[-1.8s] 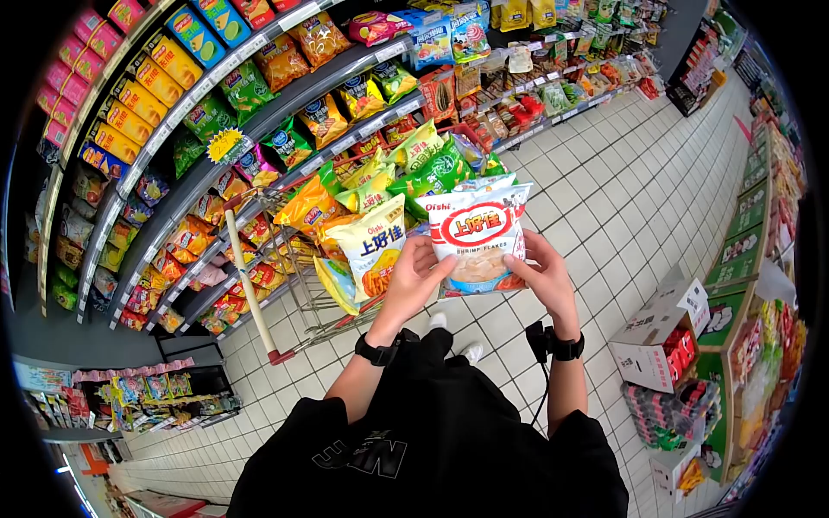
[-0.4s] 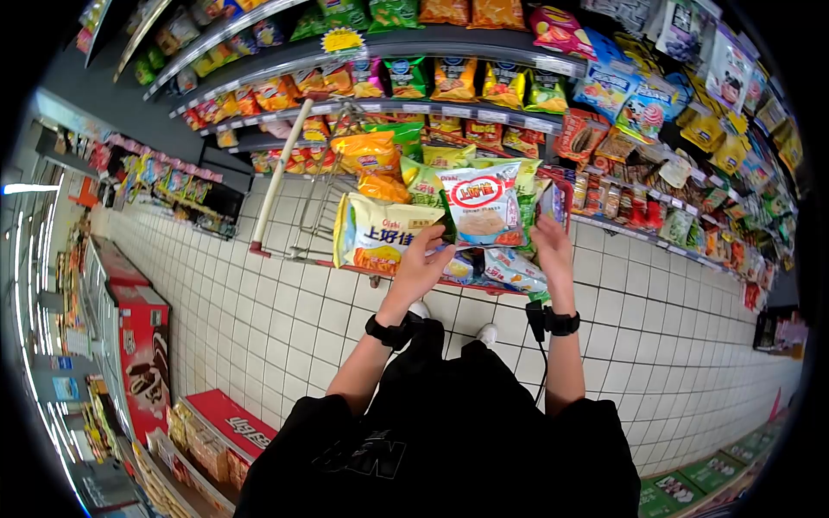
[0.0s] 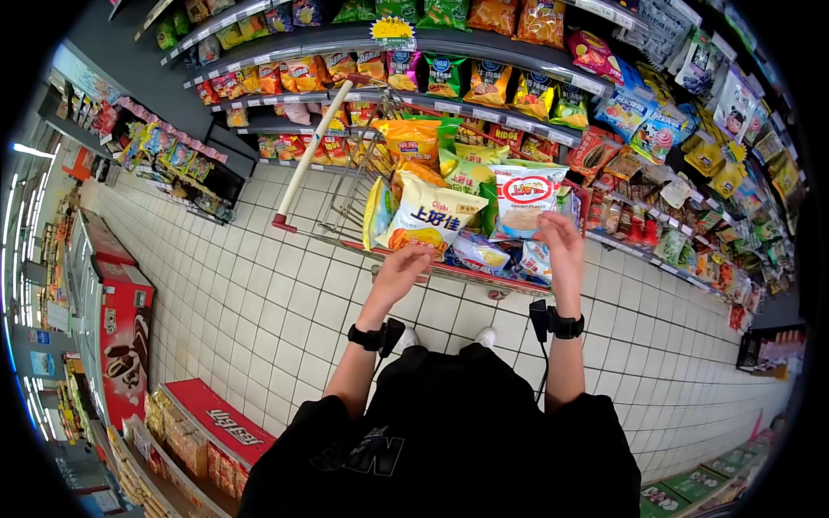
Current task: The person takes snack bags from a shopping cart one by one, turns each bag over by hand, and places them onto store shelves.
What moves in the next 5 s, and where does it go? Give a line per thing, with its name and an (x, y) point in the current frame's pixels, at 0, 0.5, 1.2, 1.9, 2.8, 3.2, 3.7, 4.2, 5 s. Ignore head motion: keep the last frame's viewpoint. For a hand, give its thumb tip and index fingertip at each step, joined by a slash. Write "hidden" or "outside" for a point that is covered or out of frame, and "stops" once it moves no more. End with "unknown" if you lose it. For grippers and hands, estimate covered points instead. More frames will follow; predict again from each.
cream Oishi cheese sticks bag: (429, 219) (429, 219) (419, 194) (388, 138) (413, 98) (377, 136) (314, 192) (248, 254) (170, 355)
left hand: (426, 254)/(433, 250) (374, 258)/(380, 253) (393, 209)/(380, 186) (343, 175)/(337, 150) (375, 224)/(346, 163) (312, 215)/(273, 169) (297, 247)/(273, 221) (235, 323)/(220, 300) (173, 406)/(172, 385)
right hand: (544, 220)/(542, 212) (461, 249)/(467, 245) (435, 210)/(446, 194) (399, 176)/(437, 125) (381, 185)/(438, 112) (396, 205)/(402, 148) (355, 241)/(355, 168) (262, 286)/(260, 256) (171, 377)/(170, 355)

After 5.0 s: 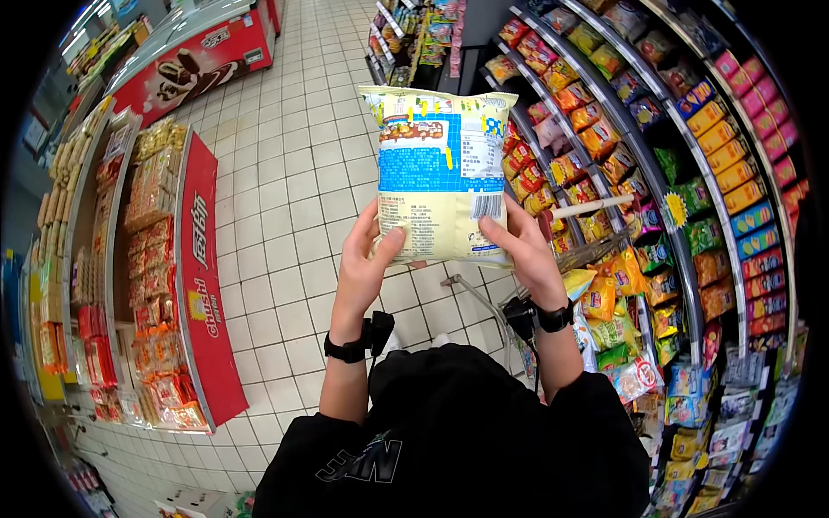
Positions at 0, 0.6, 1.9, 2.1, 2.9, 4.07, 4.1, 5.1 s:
cream Oishi cheese sticks bag: (440, 175) (465, 95) (458, 5) outside outside outside outside outside
left hand: (399, 223)/(400, 195) (440, 124)/(432, 113) outside/(410, 5) (392, 1)/(400, 2) outside outside outside outside
right hand: (481, 217)/(474, 190) (513, 121)/(490, 110) (480, 12)/(470, 17) (460, 3)/(452, 9) outside outside outside outside

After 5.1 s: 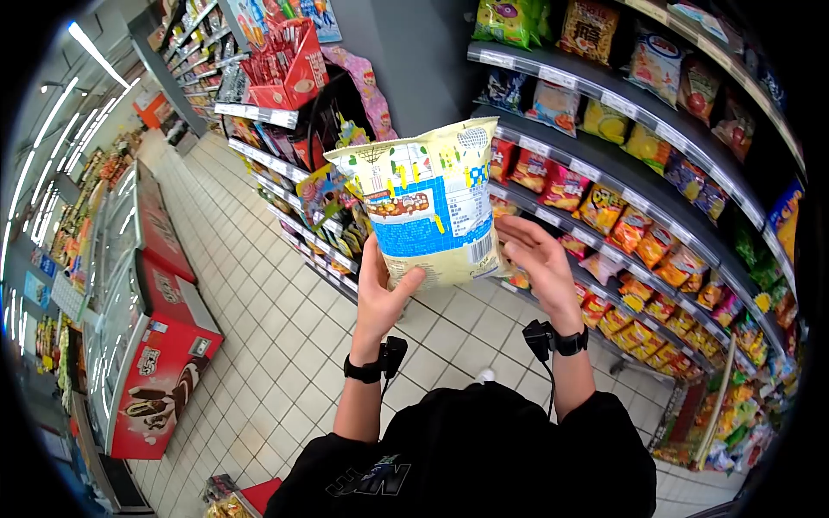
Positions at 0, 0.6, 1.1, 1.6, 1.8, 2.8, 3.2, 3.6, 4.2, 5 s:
cream Oishi cheese sticks bag: (427, 207) (518, 160) (563, 104) (549, 107) (538, 109) (538, 123) (540, 120) (546, 140) (545, 156) (533, 117)
left hand: (424, 267)/(396, 222) (512, 212)/(486, 168) (557, 198)/(562, 145) (487, 132)/(473, 97) (485, 136)/(484, 108) (491, 139)/(499, 130) (493, 143)/(495, 122) (497, 172)/(492, 130) (496, 178)/(494, 136) (533, 185)/(500, 121)
right hand: (509, 244)/(503, 216) (562, 204)/(569, 178) (569, 162)/(598, 134) (565, 160)/(585, 137) (562, 162)/(578, 139) (575, 144)/(565, 142) (563, 156)/(577, 141) (558, 191)/(581, 148) (554, 202)/(578, 170) (543, 152)/(572, 130)

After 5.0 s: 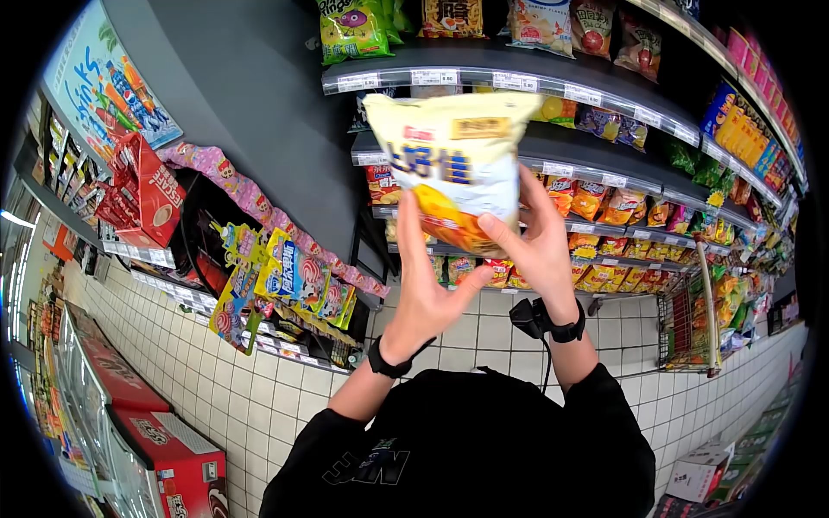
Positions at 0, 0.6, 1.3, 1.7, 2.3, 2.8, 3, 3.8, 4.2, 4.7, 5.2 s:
cream Oishi cheese sticks bag: (453, 168) (393, 188) (419, 179) (429, 179) (422, 185) (362, 146) (353, 120) outside outside outside outside
left hand: (484, 263)/(410, 192) (329, 217)/(377, 184) (336, 208)/(387, 188) (382, 213)/(393, 194) (369, 210)/(395, 203) (339, 207)/(295, 165) (338, 217)/(272, 154) (414, 10)/outside outside outside outside
right hand: (484, 218)/(508, 162) (501, 215)/(508, 174) (500, 226)/(498, 195) (499, 220)/(499, 193) (490, 248)/(485, 193) (424, 223)/(430, 169) (347, 239)/(376, 152) outside outside outside outside

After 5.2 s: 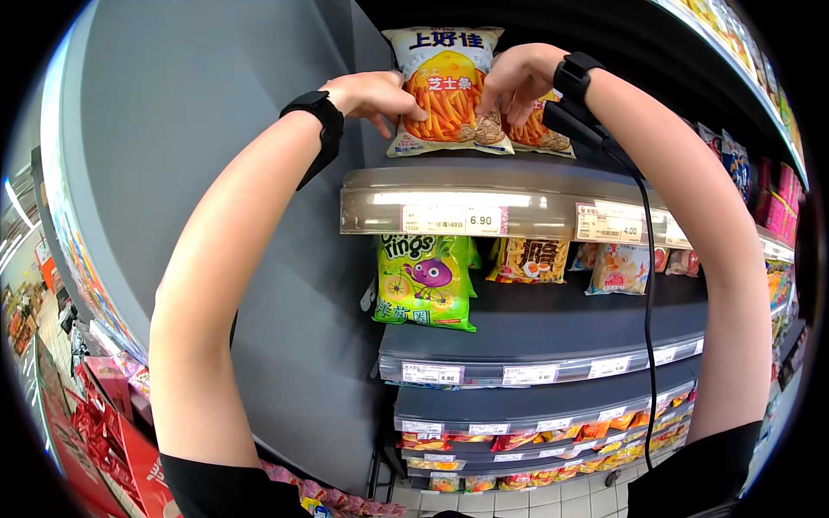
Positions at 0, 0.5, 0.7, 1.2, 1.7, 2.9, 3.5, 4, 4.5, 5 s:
yellow Oishi pineapple potato chips bag: hidden hidden hidden hidden hidden (732, 459) (732, 459) (732, 459) (732, 458) (746, 447)
left hand: (433, 114)/(414, 101) (428, 114)/(397, 98) (431, 91)/(393, 84) unknown
right hand: (480, 110)/(499, 98) (461, 106)/(494, 101) (488, 99)/(522, 114) (800, 222)/(786, 231) unknown

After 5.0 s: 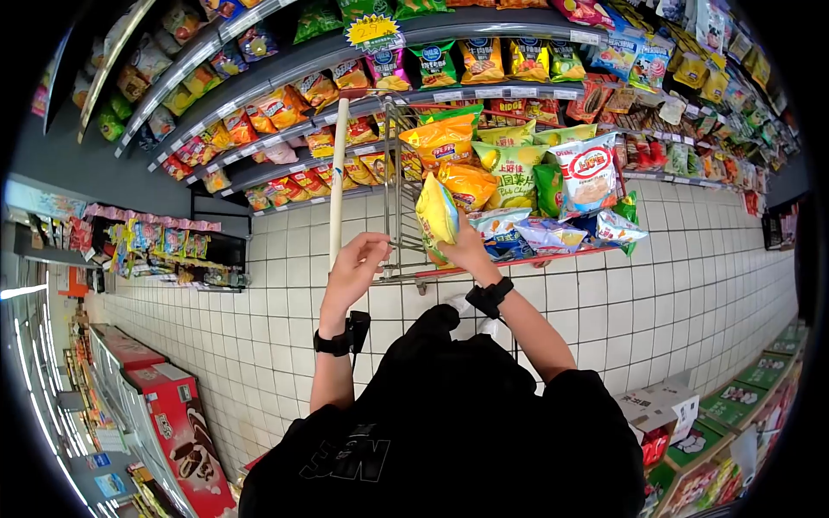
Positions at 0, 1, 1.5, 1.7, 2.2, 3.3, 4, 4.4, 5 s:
yellow Oishi pineapple potato chips bag: (437, 211) (520, 312) (419, 278) (243, 341) (178, 352) (131, 324) (111, 276) (107, 290) (106, 298)
left hand: (386, 240)/(389, 235) (501, 367)/(481, 285) (408, 330)/(377, 287) (224, 392)/(215, 357) (178, 402)/(173, 374) (147, 361)/(135, 353) (109, 330)/(100, 324) (98, 323)/(101, 304) (96, 319)/(99, 303)
right hand: (441, 238)/(459, 203) (573, 353)/(552, 280) (503, 353)/(476, 254) (284, 422)/(264, 348) (185, 393)/(191, 364) (139, 354)/(132, 329) (104, 295)/(108, 282) (101, 296)/(106, 288) (100, 319)/(104, 294)

